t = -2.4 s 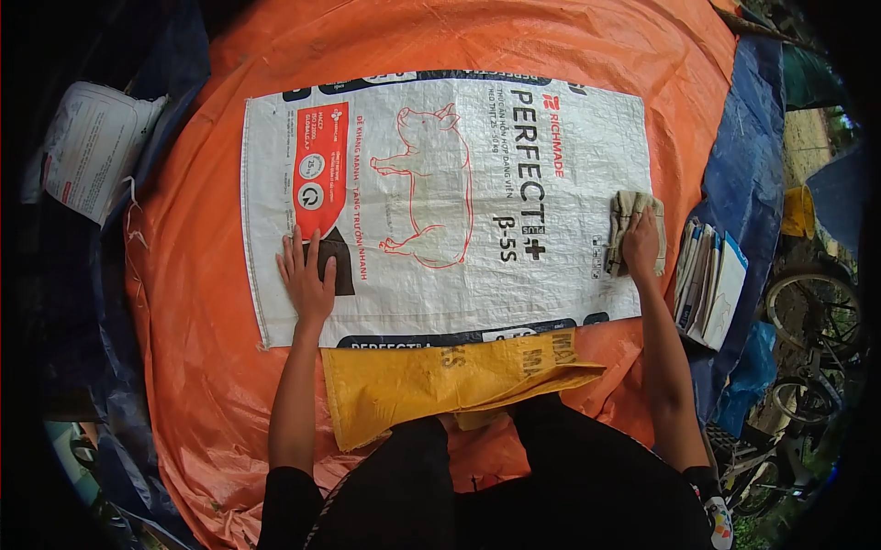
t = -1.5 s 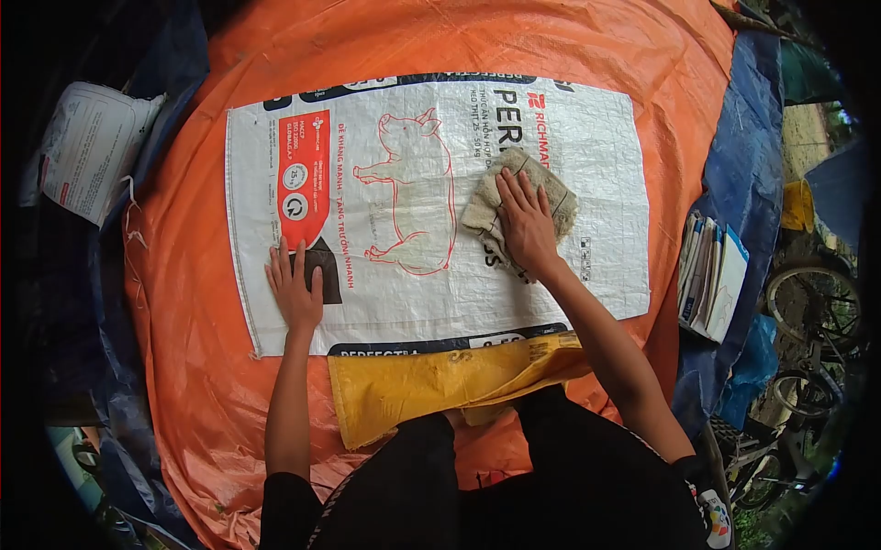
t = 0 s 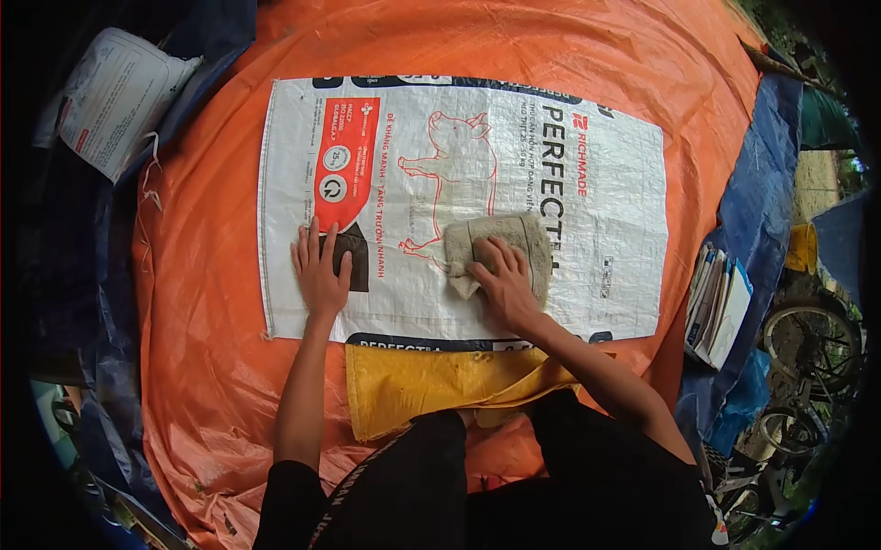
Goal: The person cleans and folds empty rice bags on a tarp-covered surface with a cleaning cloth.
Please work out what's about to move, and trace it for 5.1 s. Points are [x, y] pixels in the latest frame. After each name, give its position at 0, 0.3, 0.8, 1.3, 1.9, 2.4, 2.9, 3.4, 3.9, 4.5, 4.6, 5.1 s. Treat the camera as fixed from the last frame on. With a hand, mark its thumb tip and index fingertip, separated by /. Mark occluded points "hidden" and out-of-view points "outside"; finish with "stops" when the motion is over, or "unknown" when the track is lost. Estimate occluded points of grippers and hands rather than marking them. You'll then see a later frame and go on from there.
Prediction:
beige cleaning cloth: [498, 254] [508, 195] [674, 215] [635, 229] [549, 163] [670, 190] [651, 207] [525, 138] [651, 146] [597, 193] [546, 191] [551, 87]
right hand: [487, 278]/[477, 258] [488, 227]/[481, 188] [640, 215]/[658, 193] [582, 259]/[587, 227] [499, 196]/[502, 152] [636, 190]/[653, 170] [599, 249]/[607, 211] [482, 199]/[475, 154] [609, 170]/[624, 136] [553, 258]/[546, 215] [513, 258]/[495, 221] [511, 132]/[506, 97]

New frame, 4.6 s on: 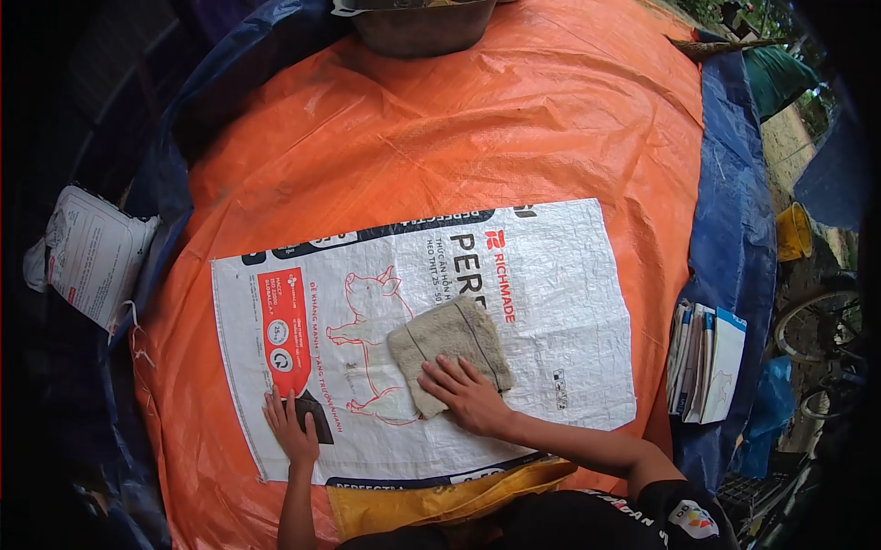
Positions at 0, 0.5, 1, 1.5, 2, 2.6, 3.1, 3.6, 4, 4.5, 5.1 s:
beige cleaning cloth: [449, 355] [440, 238] [617, 227] [403, 394] [374, 446] stops
white printed woven bag: [421, 345] [421, 345] [421, 345] [427, 319] [435, 292] [455, 257] [514, 262] [453, 278] [444, 264] stops
left hand: [307, 414]/[289, 391] [306, 415]/[288, 393] [306, 415]/[285, 390] [305, 369]/[283, 341] [334, 357]/[310, 331] [421, 336]/[389, 297] [500, 337]/[480, 299] [355, 314]/[361, 315] [333, 297]/[328, 300] [348, 307]/[335, 304] [343, 313]/[320, 290]
right hand: [451, 400]/[423, 373] [424, 277]/[409, 242] [591, 250]/[594, 219] [415, 431]/[406, 412] [526, 409]/[534, 430] [668, 325]/[661, 315] [577, 327]/[575, 282] [406, 422]/[372, 398] [453, 410]/[433, 374] [473, 400]/[474, 351] [498, 368]/[527, 322]

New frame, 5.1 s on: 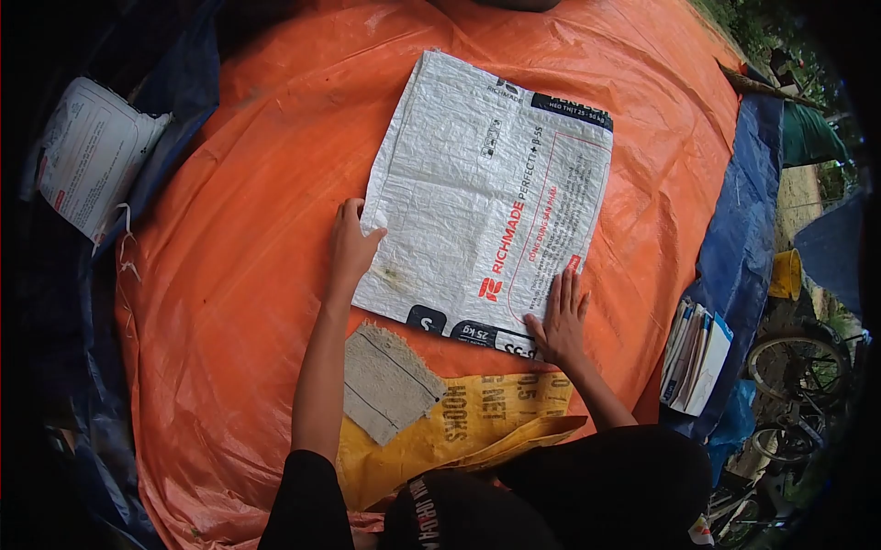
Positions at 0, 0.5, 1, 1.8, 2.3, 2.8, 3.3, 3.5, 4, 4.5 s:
white printed woven bag: [486, 206] [480, 208] [470, 210] [472, 212] [471, 215] [476, 215] [472, 214] [471, 217] [480, 209] [507, 200]
left hand: [383, 230]/[362, 202] [378, 235]/[367, 189] [377, 234]/[365, 189] [375, 212]/[361, 224] [364, 228]/[356, 233] [361, 228]/[349, 239] [358, 243]/[354, 239] [354, 245]/[352, 235] [348, 224]/[341, 199] [309, 163]/[341, 166]
right hand: [528, 315]/[562, 275] [554, 195]/[585, 166] [560, 150]/[591, 127] [580, 139]/[587, 146] [583, 148]/[596, 156] [603, 158]/[602, 163] [609, 158]/[603, 159] [603, 167]/[610, 162] [563, 328]/[545, 271] [583, 293]/[568, 260]

